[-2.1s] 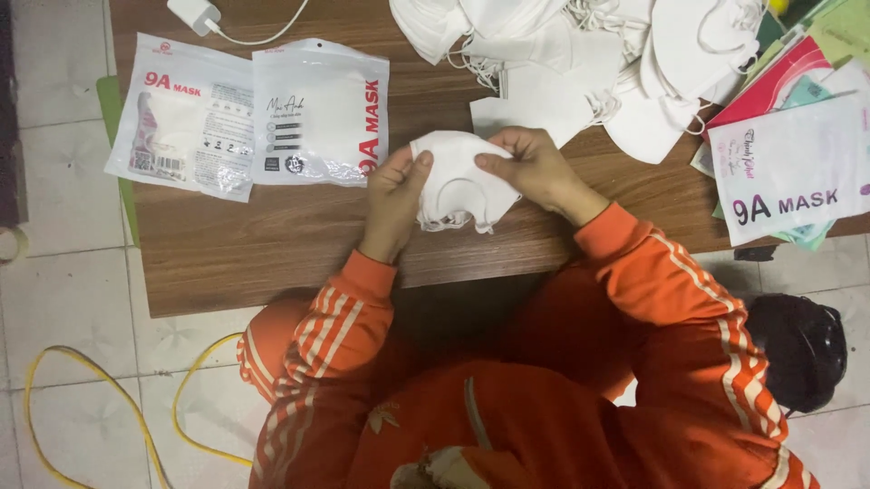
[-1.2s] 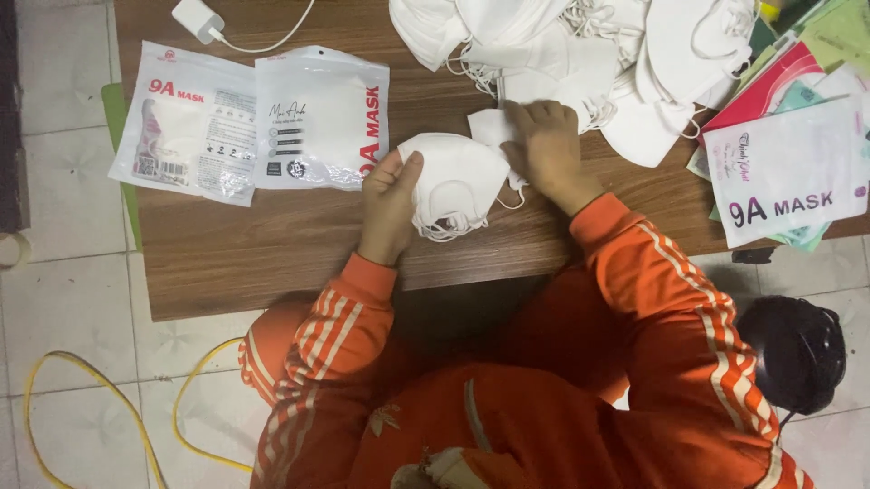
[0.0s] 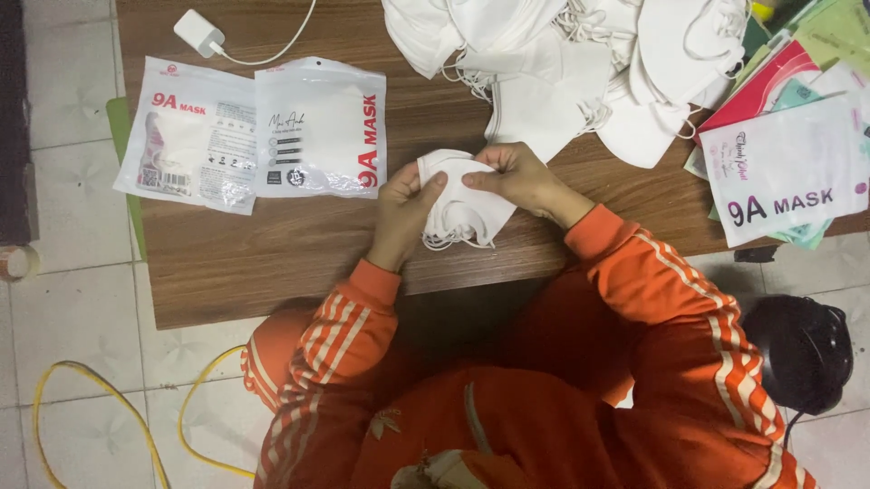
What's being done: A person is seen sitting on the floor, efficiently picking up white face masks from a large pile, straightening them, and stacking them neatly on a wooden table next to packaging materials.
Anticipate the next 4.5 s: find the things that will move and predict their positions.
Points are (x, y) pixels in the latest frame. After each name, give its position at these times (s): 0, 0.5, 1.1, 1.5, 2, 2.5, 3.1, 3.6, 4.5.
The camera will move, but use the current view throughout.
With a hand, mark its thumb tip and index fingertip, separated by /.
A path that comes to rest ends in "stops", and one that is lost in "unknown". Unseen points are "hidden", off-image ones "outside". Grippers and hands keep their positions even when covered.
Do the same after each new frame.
white face mask: (537, 111) (531, 111) (530, 111) (531, 111) (526, 118) (466, 197) hidden hidden hidden
white face mask: hidden hidden hidden hidden hidden (533, 110) (527, 114) (524, 114) (474, 189)
left hand: (443, 174)/(440, 160) (428, 175)/(433, 160) (432, 184)/(408, 135) (432, 184)/(439, 164) stops
right hand: (464, 181)/(470, 177) (536, 131)/(551, 76) (544, 124)/(547, 73) (548, 117)/(544, 74) (548, 99)/(550, 89) (469, 170)/(471, 161) (541, 126)/(547, 79) (541, 127)/(543, 78) (480, 166)/(484, 158)

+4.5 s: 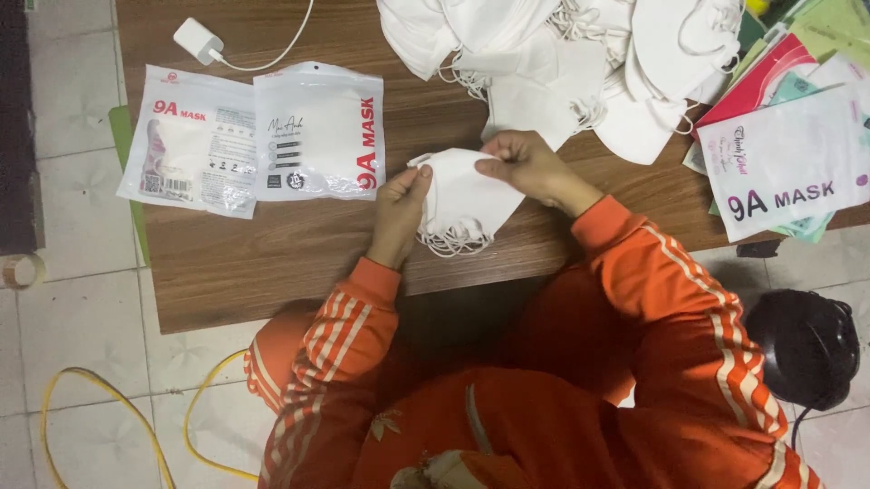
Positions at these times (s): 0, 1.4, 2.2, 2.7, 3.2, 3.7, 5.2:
white face mask: (530, 109) (518, 120) (498, 163) (470, 198) hidden hidden hidden
white face mask: hidden hidden hidden (529, 110) (523, 118) (515, 125) hidden
left hand: (426, 168)/(436, 170) (424, 172)/(426, 169) (427, 170)/(420, 137) (432, 167)/(436, 166) (425, 171)/(429, 168) stops
right hand: (478, 167)/(482, 159) (533, 112)/(538, 102) (505, 141)/(513, 124) (471, 179)/(475, 163) (543, 127)/(547, 97) (538, 112)/(537, 105) (533, 124)/(540, 74)

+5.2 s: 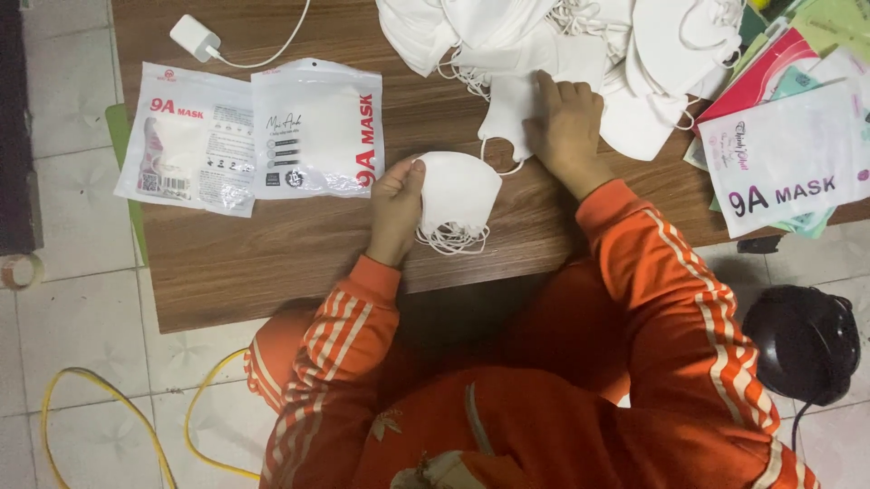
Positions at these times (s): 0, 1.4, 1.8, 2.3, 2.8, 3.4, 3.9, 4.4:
stack of white face masks: (457, 194) (451, 191) (428, 181) (432, 177) (438, 180) (434, 178) (448, 187) (458, 192)
white face mask: (517, 111) (454, 186) hidden hidden hidden hidden hidden hidden
white face mask: hidden hidden hidden hidden (525, 101) (522, 108) (465, 187) (460, 190)
left hand: (418, 168)/(425, 159) (410, 161)/(417, 157) (380, 151)/(388, 144) (386, 155)/(389, 140) (398, 158)/(403, 148) (397, 160)/(403, 147) (418, 160)/(422, 154) (424, 164)/(428, 157)
right hand: (533, 121)/(540, 71) (484, 129)/(479, 136) (453, 195)/(456, 155) (545, 122)/(542, 97) (543, 111)/(544, 62) (545, 84)/(554, 83) (466, 167)/(471, 159) (466, 160)/(467, 156)

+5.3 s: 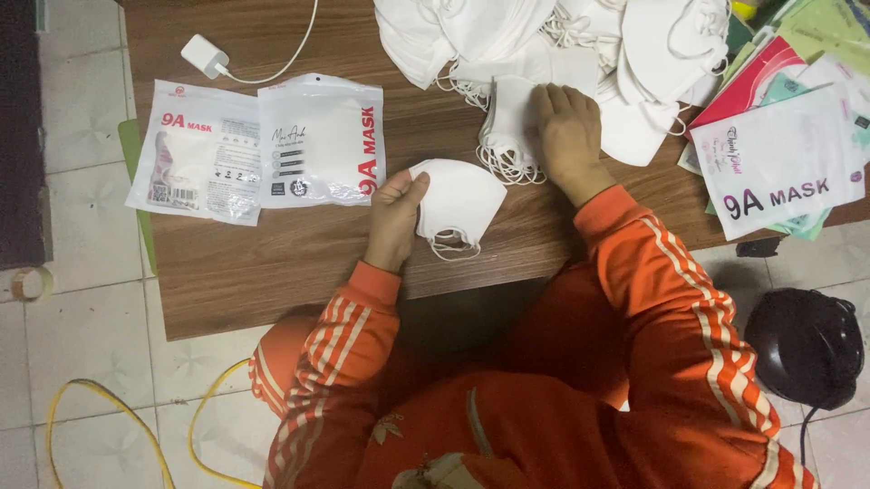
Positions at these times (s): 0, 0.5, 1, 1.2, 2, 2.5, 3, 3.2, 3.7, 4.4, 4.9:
white face mask: (525, 117) (521, 115) (499, 136) (473, 173) (456, 191) hidden hidden hidden hidden hidden hidden
white face mask: hidden hidden hidden (537, 108) (537, 108) (531, 113) (526, 118) (522, 120) (495, 168) (466, 204) hidden
white face mask: hidden hidden hidden hidden hidden hidden hidden hidden (532, 98) (523, 114) (520, 119)
left hand: (423, 180)/(428, 169) (423, 180)/(427, 171) (418, 178)/(421, 166) (414, 171)/(418, 166) (413, 169)/(418, 165) (423, 176)/(422, 166) (427, 191)/(408, 147) (431, 188)/(440, 169) (427, 172)/(434, 168) (432, 180)/(437, 176) (438, 187)/(439, 182)
right hand: (533, 120)/(537, 86) (533, 129)/(532, 108) (511, 137)/(510, 95) (476, 167)/(474, 122) (463, 184)/(454, 149) (505, 130)/(505, 102) (537, 124)/(537, 80) (533, 122)/(531, 109) (498, 150)/(497, 136) (532, 121)/(545, 80) (535, 120)/(531, 103)

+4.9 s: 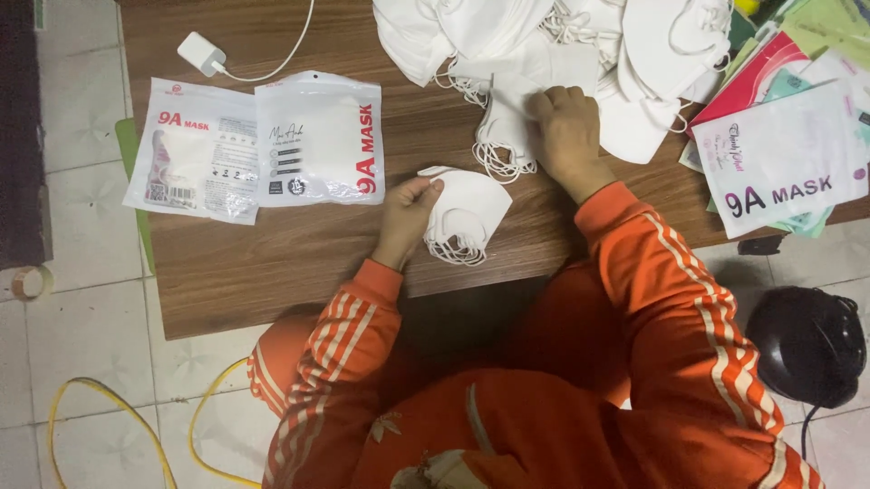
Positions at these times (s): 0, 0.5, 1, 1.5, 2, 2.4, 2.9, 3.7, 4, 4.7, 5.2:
stack of white face masks: (466, 209) (452, 203) (463, 199) (464, 199) (467, 200) (466, 201) (463, 199) (455, 193) (451, 193) (453, 199) (457, 200)
white face mask: (519, 118) (507, 144) (469, 194) hidden hidden hidden hidden hidden hidden hidden hidden
white face mask: hidden hidden (523, 111) (523, 111) (523, 111) (523, 111) (523, 111) (513, 113) (509, 117) (463, 190) (460, 197)
left hand: (437, 187)/(438, 182) (425, 179)/(428, 175) (426, 172)/(430, 171) (428, 173)/(430, 175) (436, 172)/(433, 170) (438, 174)/(439, 173) (432, 176)/(432, 172) (413, 170)/(422, 163) (417, 171)/(423, 160) (422, 167)/(427, 161) (428, 170)/(431, 164)
right hand: (534, 119)/(530, 102) (521, 134)/(514, 115) (473, 177)/(476, 168) (503, 206)/(521, 175) (537, 188)/(548, 161) (563, 169)/(572, 144) (526, 87)/(533, 66) (524, 121)/(530, 77) (520, 110)/(524, 96) (463, 169)/(469, 156) (456, 174)/(463, 162)

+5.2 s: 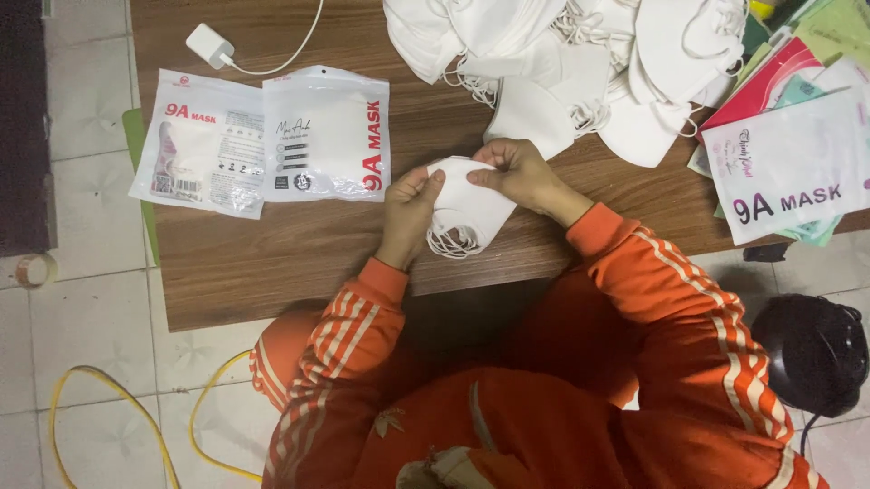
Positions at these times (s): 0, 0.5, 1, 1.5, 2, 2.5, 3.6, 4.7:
white face mask: (533, 113) (527, 118) (525, 120) (525, 121) (528, 121) (525, 124) (481, 197) hidden
right hand: (467, 178)/(474, 166) (541, 131)/(547, 85) (536, 122)/(534, 88) (541, 118)/(546, 97) (554, 114)/(550, 92) (550, 102)/(557, 100) (478, 169)/(482, 159) (551, 95)/(557, 89)

